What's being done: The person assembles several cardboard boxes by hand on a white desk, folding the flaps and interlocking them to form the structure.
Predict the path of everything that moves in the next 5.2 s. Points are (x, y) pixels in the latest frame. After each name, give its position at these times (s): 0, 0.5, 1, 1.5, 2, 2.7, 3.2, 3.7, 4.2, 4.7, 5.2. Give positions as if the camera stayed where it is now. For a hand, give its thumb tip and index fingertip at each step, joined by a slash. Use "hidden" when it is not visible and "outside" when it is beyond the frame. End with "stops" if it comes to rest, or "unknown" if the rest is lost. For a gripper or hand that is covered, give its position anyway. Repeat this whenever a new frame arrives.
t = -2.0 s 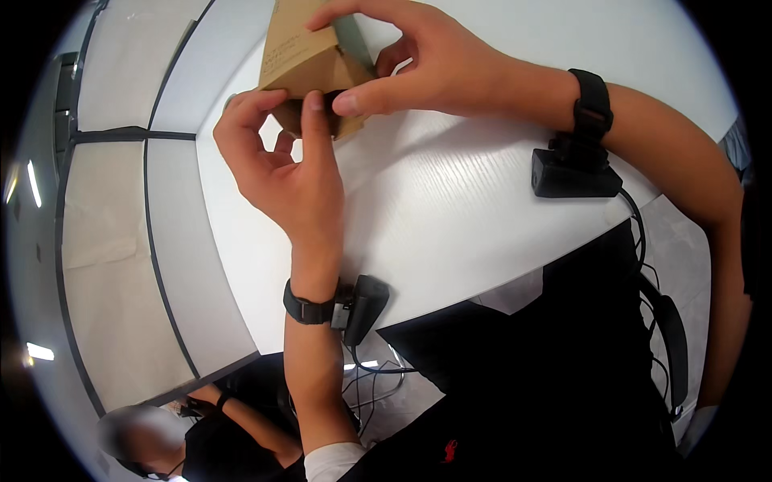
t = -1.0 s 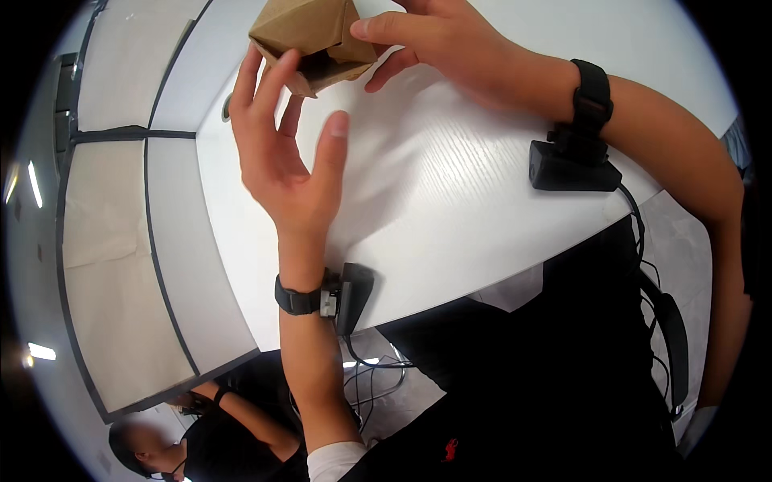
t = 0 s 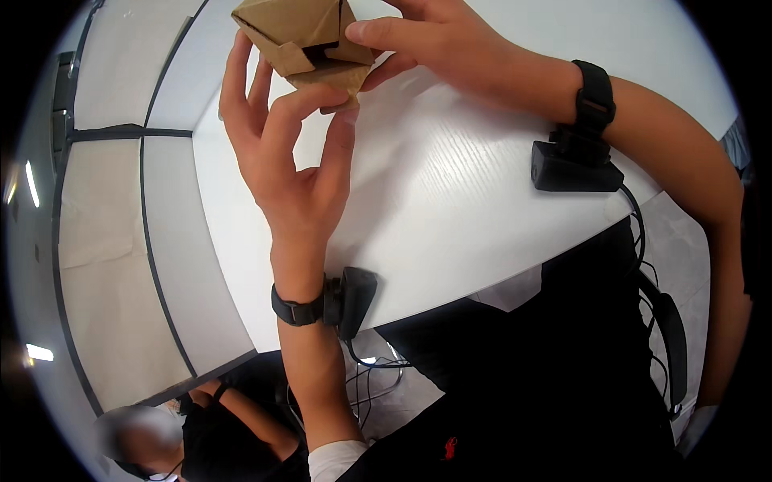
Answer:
brown and green cardboard box: (306, 39) (302, 41) (297, 52) (298, 55) (204, 138) (200, 170) stops
brown and green cardboard box: hidden hidden hidden hidden hidden (367, 92) (340, 68) (173, 159) (331, 70) (295, 72) (324, 57)
left hand: (344, 106)/(335, 76) (324, 98)/(312, 87) (312, 88)/(250, 83) (342, 96)/(232, 47) (200, 181)/(164, 124) (344, 100)/(315, 70) (329, 124)/(279, 49) (321, 124)/(267, 80) (273, 113)/(196, 68) (256, 108)/(228, 107) (322, 95)/(290, 54)
right hand: (358, 26)/outside (355, 31)/outside (336, 62)/(291, 4) (358, 97)/outside outside (430, 66)/(375, 21) (323, 58)/(329, 19) (341, 107)/outside (358, 83)/outside (338, 127)/(327, 10) (349, 101)/(321, 20)

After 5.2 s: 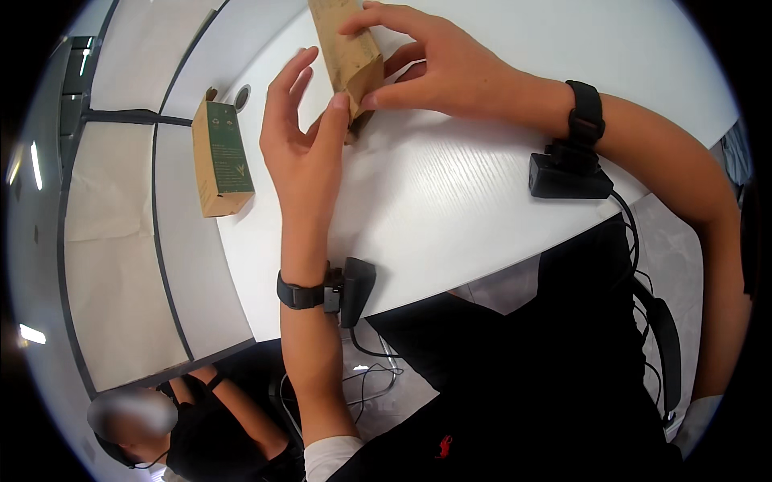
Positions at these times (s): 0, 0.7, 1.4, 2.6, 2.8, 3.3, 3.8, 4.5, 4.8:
brown and green cardboard box: (347, 60) (345, 59) (336, 52) (330, 57) (332, 58) (336, 50) (338, 57) (324, 55) (296, 73)
left hand: (344, 95)/(316, 55) (307, 92)/(301, 70) (343, 104)/(334, 84) (334, 113)/(322, 79) (324, 125)/(316, 86) (345, 99)/(321, 84) (335, 94)/(316, 85) (360, 104)/(257, 52) (315, 99)/(261, 87)
right hand: (367, 103)/(345, 26) (361, 88)/(324, 28) (368, 62)/(331, 2) (370, 67)/(329, 9) (370, 69)/(330, 11) (370, 94)/(326, 11) (367, 95)/(326, 17) (361, 92)/(316, 14) (367, 95)/(309, 46)

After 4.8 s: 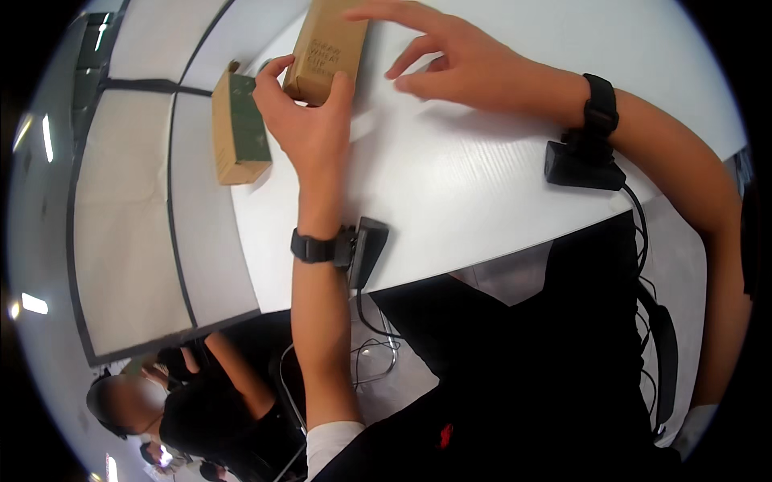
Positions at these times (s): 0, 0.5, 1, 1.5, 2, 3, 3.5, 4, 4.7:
brown and green cardboard box: (240, 128) (240, 128) (240, 128) (281, 135) (351, 90) (351, 90) (376, 19) (377, 23) (389, 17)
brown and green cardboard box: (328, 48) (207, 116) (206, 128) (226, 139) (100, 276) hidden hidden hidden hidden
left hand: (346, 75)/(292, 58) (218, 148)/(182, 158) (232, 160)/(179, 176) (250, 182)/(186, 195) (171, 319)/(121, 366) (251, 340)/(220, 323) (396, 54)/(356, 2) (381, 52)/(363, 15) (366, 57)/(404, 19)
right hand: (400, 76)/(346, 22) (399, 63)/(353, 13) (401, 60)/(354, 15) (408, 58)/(362, 13) (412, 64)/(366, 18) (413, 69)/(371, 27) (409, 65)/outside (420, 26)/outside (422, 24)/outside

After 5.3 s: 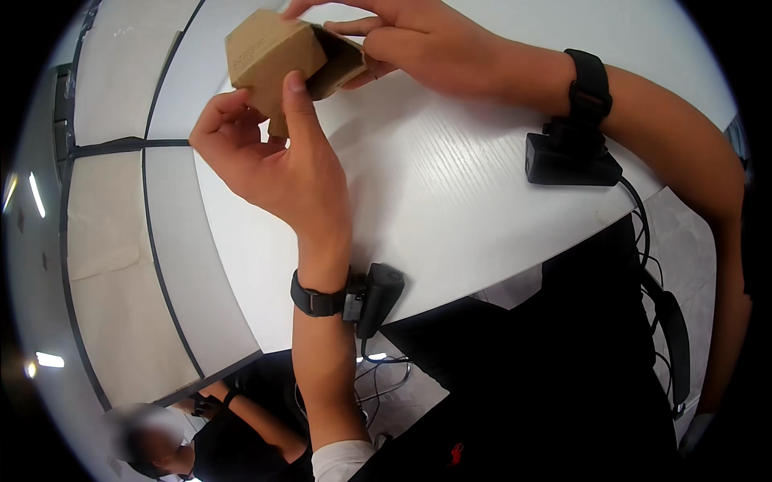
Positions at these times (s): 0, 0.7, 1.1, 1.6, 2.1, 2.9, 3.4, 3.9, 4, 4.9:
brown and green cardboard box: (293, 63) (284, 76) (282, 79) (279, 89) (283, 63) (283, 48) (271, 52) (274, 53) (274, 64) (205, 109)
left hand: (287, 87)/(232, 93) (291, 87)/(258, 111) (287, 89)/(242, 71) (272, 94)/(249, 77) (294, 96)/(266, 71) (304, 96)/(295, 89) (297, 86)/(288, 97) (306, 90)/(216, 67) (334, 88)/(218, 55) (222, 117)/(159, 130)
right hand: (357, 53)/(271, 32) (341, 77)/(261, 48) (346, 83)/(258, 53) (342, 91)/(243, 65) (332, 55)/(264, 17) (332, 50)/outside (329, 67)/(269, 19) (332, 68)/(264, 3) (316, 72)/(265, 21) (426, 317)/(358, 296)

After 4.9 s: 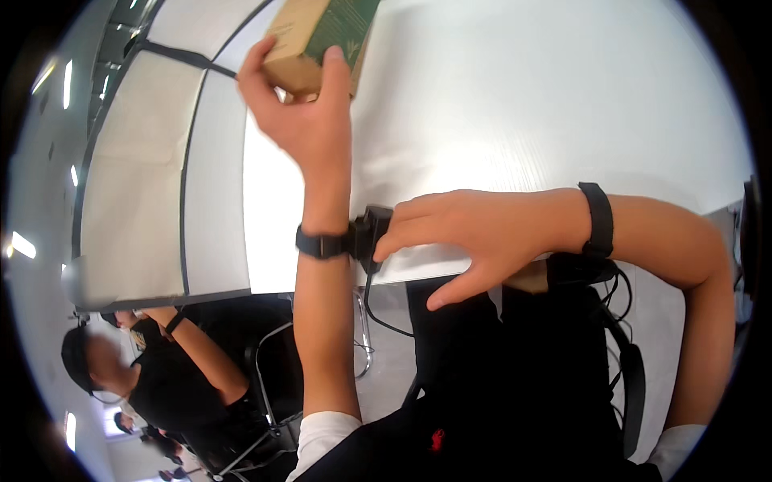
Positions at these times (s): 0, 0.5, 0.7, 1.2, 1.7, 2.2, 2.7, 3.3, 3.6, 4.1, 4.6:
brown and green cardboard box: (323, 42) (98, 383) (152, 299) hidden hidden hidden hidden hidden hidden hidden hidden
left hand: (338, 56)/(274, 39) (127, 421)/(126, 434) (159, 311)/(152, 326) (248, 313)/(223, 318) (385, 321)/(381, 309) (466, 248)/(467, 238) (472, 216)/(470, 209) (480, 226)/(477, 220) (480, 230)/(477, 223) (481, 236)/(477, 229) (473, 250)/(469, 243)
right hand: (438, 300)/(386, 258) (449, 280)/(407, 243) (450, 272)/(412, 243) (420, 251)/(393, 230) (436, 58)/(429, 58) (426, 76)/(417, 72) (469, 114)/(470, 113) (424, 112)/(438, 127) (404, 90)/(433, 117) (424, 124)/(429, 126) (412, 100)/(417, 109)

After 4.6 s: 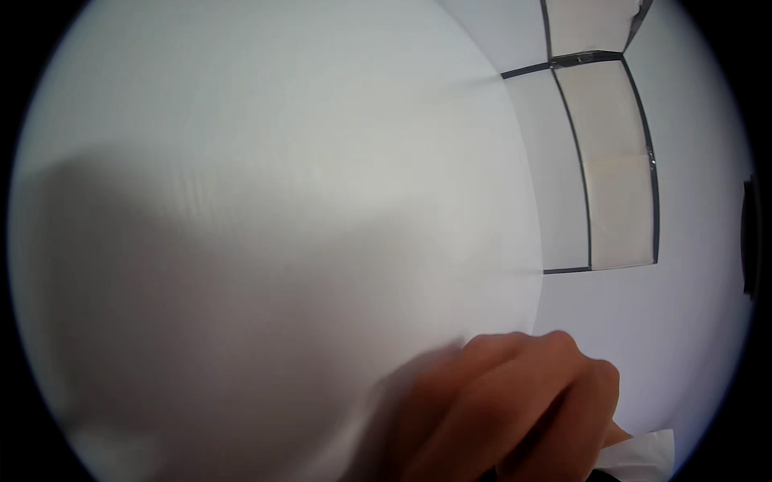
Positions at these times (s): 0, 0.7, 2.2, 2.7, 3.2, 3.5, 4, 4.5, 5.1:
brown and green cardboard box: hidden hidden (399, 60) (367, 112) (399, 66) hidden outside (682, 397) (531, 286)
left hand: (181, 344)/(172, 335) outside/(234, 476) unknown
right hand: outside outside (649, 457)/(697, 131) (537, 449)/(633, 189) unknown

